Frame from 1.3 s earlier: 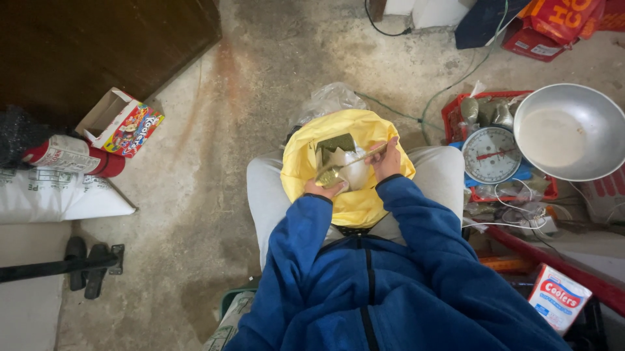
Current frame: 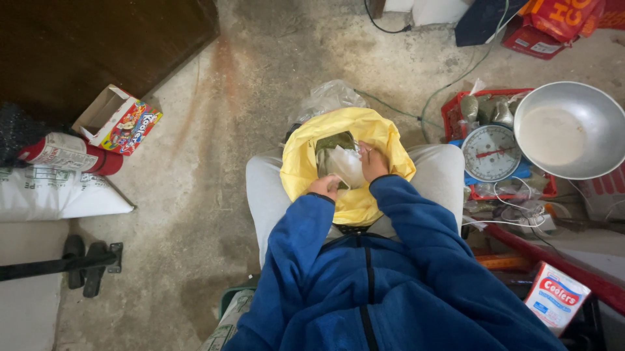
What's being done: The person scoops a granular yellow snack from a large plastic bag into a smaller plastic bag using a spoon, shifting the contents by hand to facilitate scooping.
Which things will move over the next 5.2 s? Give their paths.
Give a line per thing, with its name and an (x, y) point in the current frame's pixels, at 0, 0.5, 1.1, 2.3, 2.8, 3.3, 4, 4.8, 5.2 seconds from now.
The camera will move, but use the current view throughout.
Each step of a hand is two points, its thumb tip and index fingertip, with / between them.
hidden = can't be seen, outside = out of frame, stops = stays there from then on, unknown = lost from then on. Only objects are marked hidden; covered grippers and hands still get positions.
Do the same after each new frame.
left hand: (336, 187)/(339, 181) (339, 187)/(341, 181) (340, 187)/(341, 181) (345, 188)/(337, 177) (346, 184)/(337, 175) (345, 182)/(335, 174) (348, 183)/(336, 171) (333, 189)/(345, 183) (347, 191)/(344, 183)
right hand: (363, 149)/(359, 143) (364, 151)/(359, 152) (372, 145)/(360, 151) (383, 140)/(367, 143) (391, 138)/(371, 142) (393, 137)/(370, 143) (397, 136)/(375, 146) (362, 150)/(358, 145) (367, 149)/(361, 151)

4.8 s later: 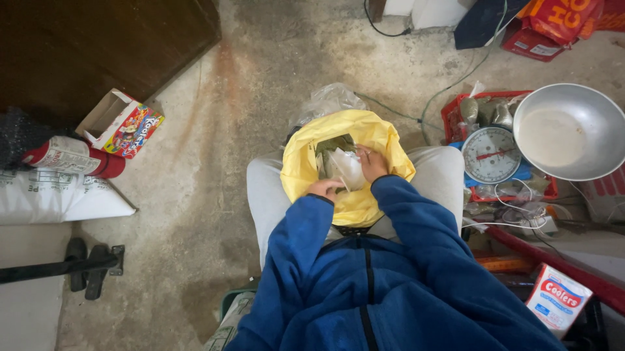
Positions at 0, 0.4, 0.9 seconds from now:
left hand: (333, 191)/(345, 185) (347, 193)/(345, 185) (346, 194)/(340, 182)
right hand: (362, 152)/(358, 147) (367, 151)/(361, 154) (379, 148)/(364, 152)

